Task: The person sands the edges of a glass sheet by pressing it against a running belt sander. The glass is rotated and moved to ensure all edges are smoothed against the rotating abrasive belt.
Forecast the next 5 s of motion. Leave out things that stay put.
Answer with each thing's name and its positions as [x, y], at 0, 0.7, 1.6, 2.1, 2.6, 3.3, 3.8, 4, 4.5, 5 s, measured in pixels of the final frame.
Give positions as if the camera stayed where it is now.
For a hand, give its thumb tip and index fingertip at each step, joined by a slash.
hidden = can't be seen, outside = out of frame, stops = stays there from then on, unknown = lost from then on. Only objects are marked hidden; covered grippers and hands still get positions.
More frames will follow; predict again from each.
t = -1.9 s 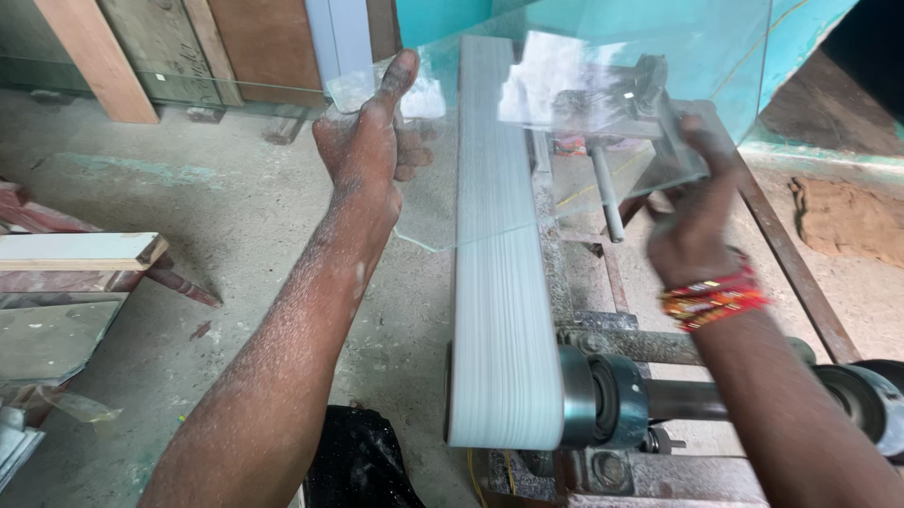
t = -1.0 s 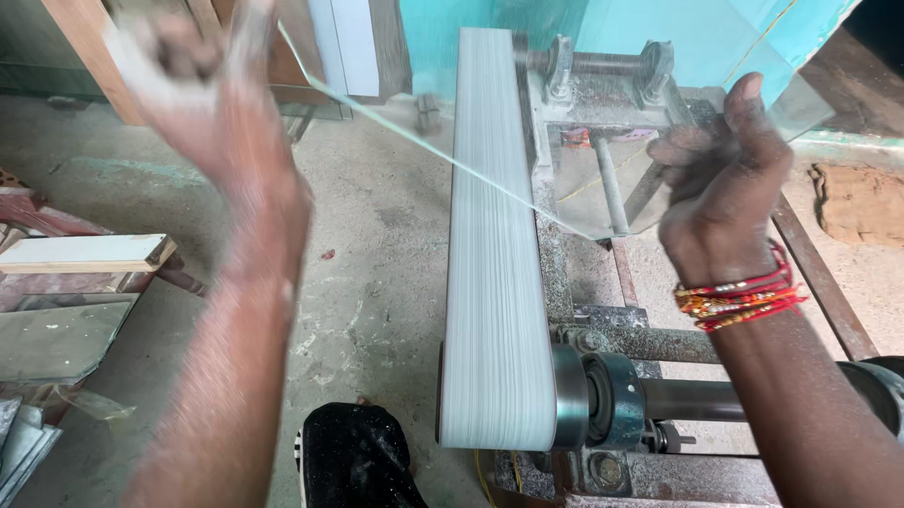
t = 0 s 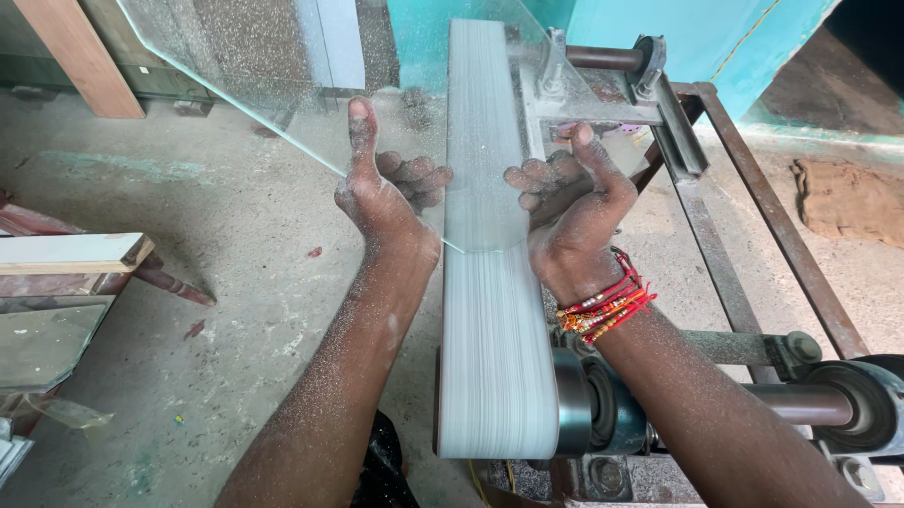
clear glass sheet with cut corners: [388, 78] [345, 82] [354, 83] [345, 86] [352, 85] [349, 90] [409, 79] stops
left hand: [361, 110]/[388, 153] [338, 123]/[364, 167] [344, 108]/[366, 121] [335, 121]/[374, 130] [335, 115]/[372, 128] [334, 122]/[372, 130] [390, 99]/[407, 112] [401, 92]/[417, 111] [397, 99]/[413, 107] [398, 98]/[415, 116]
right hand: [591, 128]/[562, 145] [528, 142]/[544, 142] [454, 134]/[506, 138] [449, 138]/[519, 138] [444, 135]/[519, 135] [445, 137]/[519, 140] [496, 137]/[548, 145] [507, 135]/[556, 156] [501, 128]/[548, 147] [498, 135]/[546, 151]

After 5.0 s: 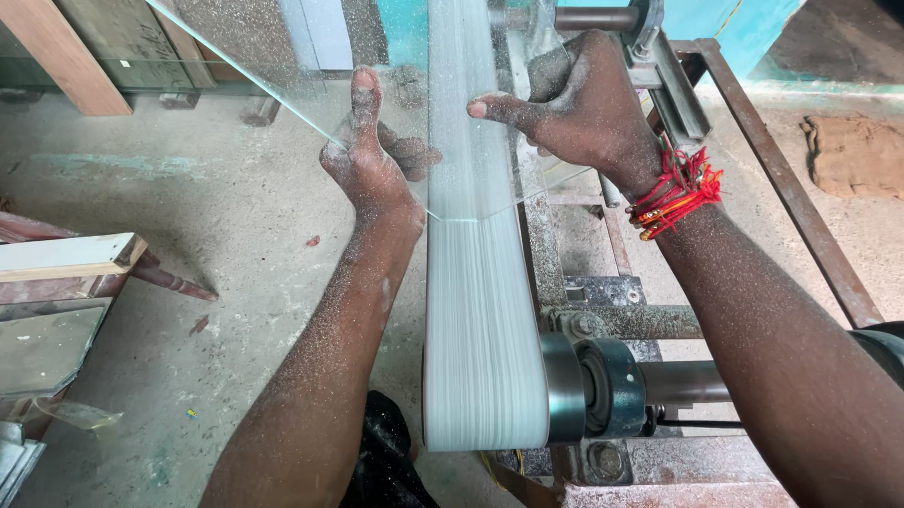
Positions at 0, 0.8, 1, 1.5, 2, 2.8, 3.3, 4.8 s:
clear glass sheet with cut corners: [388, 59] [384, 59] [382, 67] [384, 62] [380, 67] [319, 76] [297, 97] [278, 109]
left hand: [370, 83]/[393, 101] [381, 93]/[400, 117] [382, 99]/[404, 124] [382, 96]/[403, 126] [368, 92]/[389, 116] [322, 108]/[357, 123] [300, 125]/[347, 140] [286, 147]/[337, 143]
right hand: [480, 116]/[534, 131] [491, 121]/[560, 82] [495, 123]/[559, 71] [497, 120]/[559, 91] [480, 115]/[543, 82] [434, 120]/[497, 101] [415, 127]/[498, 114] [401, 150]/[467, 60]

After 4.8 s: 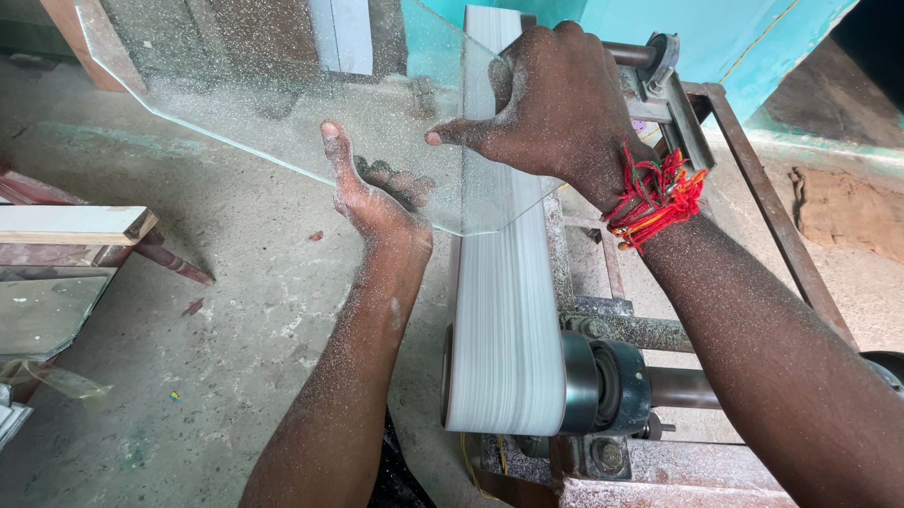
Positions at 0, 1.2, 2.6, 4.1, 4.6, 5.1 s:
clear glass sheet with cut corners: [328, 93] [333, 91] [347, 90] [359, 79] [362, 77] [366, 75]
left hand: [330, 131]/[370, 134] [335, 124]/[383, 135] [346, 121]/[386, 134] [353, 106]/[389, 130] [354, 105]/[391, 125] [359, 104]/[397, 121]
right hand: [443, 145]/[514, 67] [453, 140]/[530, 122] [458, 134]/[537, 129] [462, 124]/[544, 128] [463, 126]/[548, 128] [471, 125]/[547, 120]

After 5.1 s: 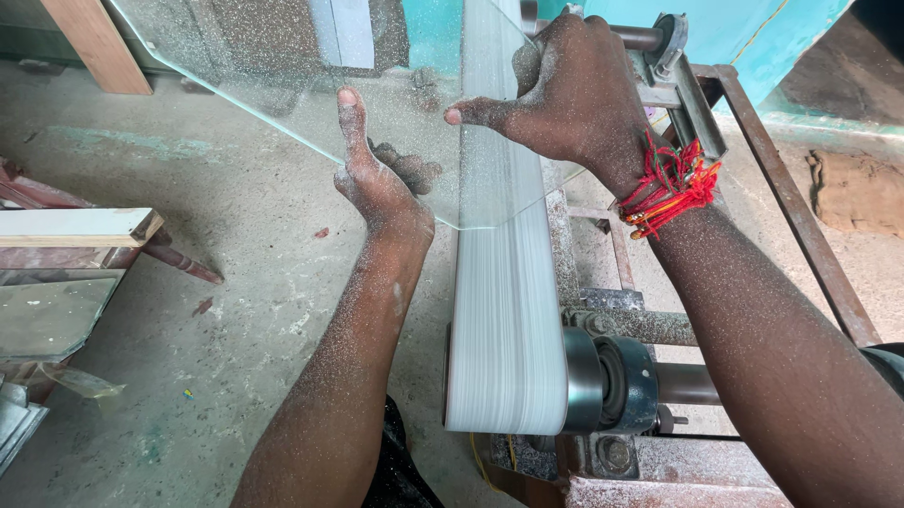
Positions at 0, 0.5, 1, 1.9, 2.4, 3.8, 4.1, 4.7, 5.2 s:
clear glass sheet with cut corners: [356, 71] [364, 69] [375, 65] [363, 67] [359, 70] [358, 69] [360, 71] [346, 74] [322, 76]
left hand: [349, 100]/[390, 117] [356, 97]/[395, 119] [367, 94]/[401, 118] [355, 92]/[391, 115] [351, 97]/[391, 122] [352, 100]/[386, 133] [352, 100]/[387, 124] [343, 105]/[380, 119] [328, 110]/[369, 121]
right hand: [463, 119]/[541, 111] [466, 121]/[535, 102] [473, 123]/[540, 88] [464, 120]/[528, 92] [459, 124]/[525, 79] [456, 113]/[534, 111] [455, 112]/[534, 111] [451, 121]/[528, 118] [447, 135]/[522, 118]

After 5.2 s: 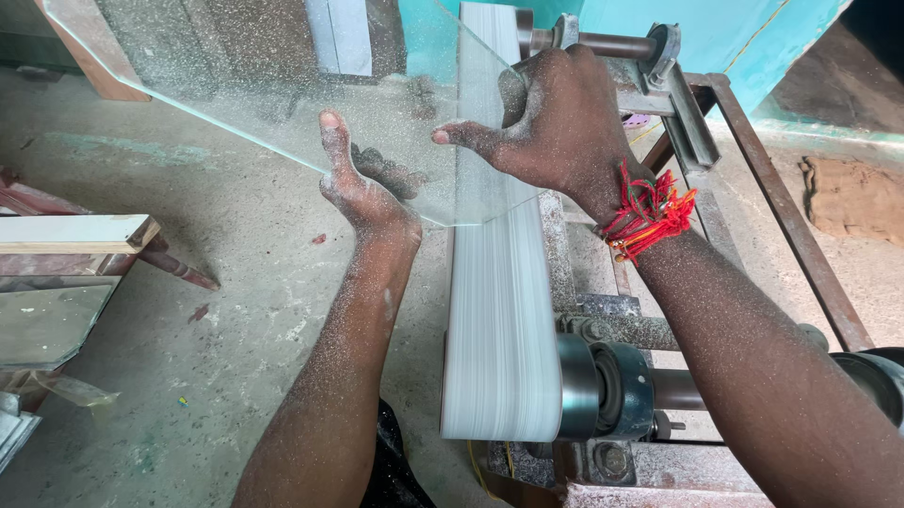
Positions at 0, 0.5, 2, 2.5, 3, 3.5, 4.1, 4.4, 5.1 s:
clear glass sheet with cut corners: [322, 85] [319, 84] [364, 77] [368, 78] [379, 80] [392, 73] [410, 70] [406, 70] [374, 75]
left hand: [328, 118]/[368, 128] [325, 124]/[361, 123] [355, 102]/[381, 119] [355, 104]/[370, 126] [367, 98]/[394, 121] [388, 90]/[409, 122] [411, 89]/[421, 105] [406, 95]/[424, 134] [379, 100]/[408, 124]
right hand: [445, 143]/[519, 126] [441, 142]/[505, 108] [454, 119]/[532, 116] [458, 121]/[531, 117] [465, 121]/[521, 90] [487, 121]/[546, 105] [513, 133]/[566, 129] [509, 136]/[575, 142] [484, 142]/[543, 76]

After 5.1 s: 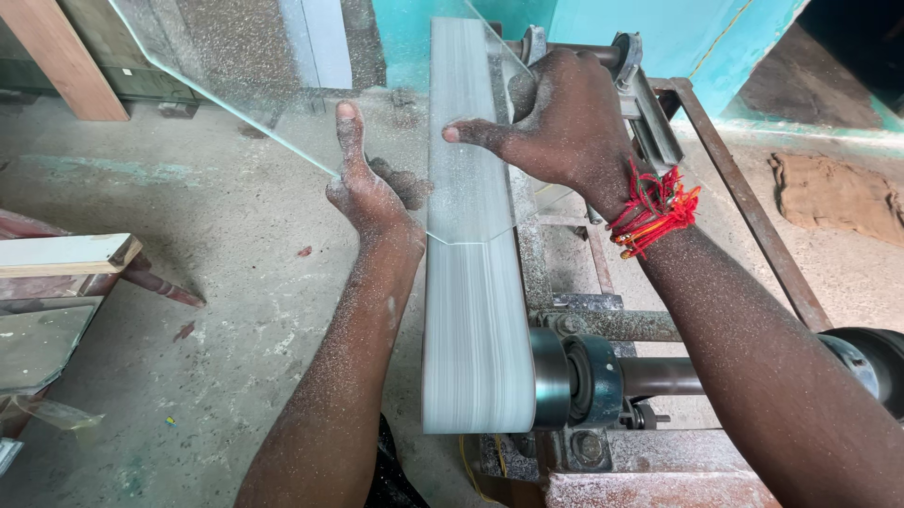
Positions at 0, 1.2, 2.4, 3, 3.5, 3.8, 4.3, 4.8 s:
clear glass sheet with cut corners: [346, 85] [330, 100] [333, 94] [327, 98] [325, 101] [324, 102] [330, 101] [336, 97]
left hand: [353, 109]/[383, 130] [327, 120]/[364, 157] [331, 115]/[368, 147] [326, 123]/[358, 139] [322, 121]/[357, 140] [321, 121]/[360, 148] [327, 122]/[362, 146] [332, 118]/[367, 141]
right hand: [454, 145]/[508, 81] [424, 134]/[503, 132] [429, 137]/[494, 108] [428, 140]/[496, 116] [423, 137]/[500, 132] [422, 136]/[504, 133] [428, 136]/[504, 133] [430, 133]/[510, 133]

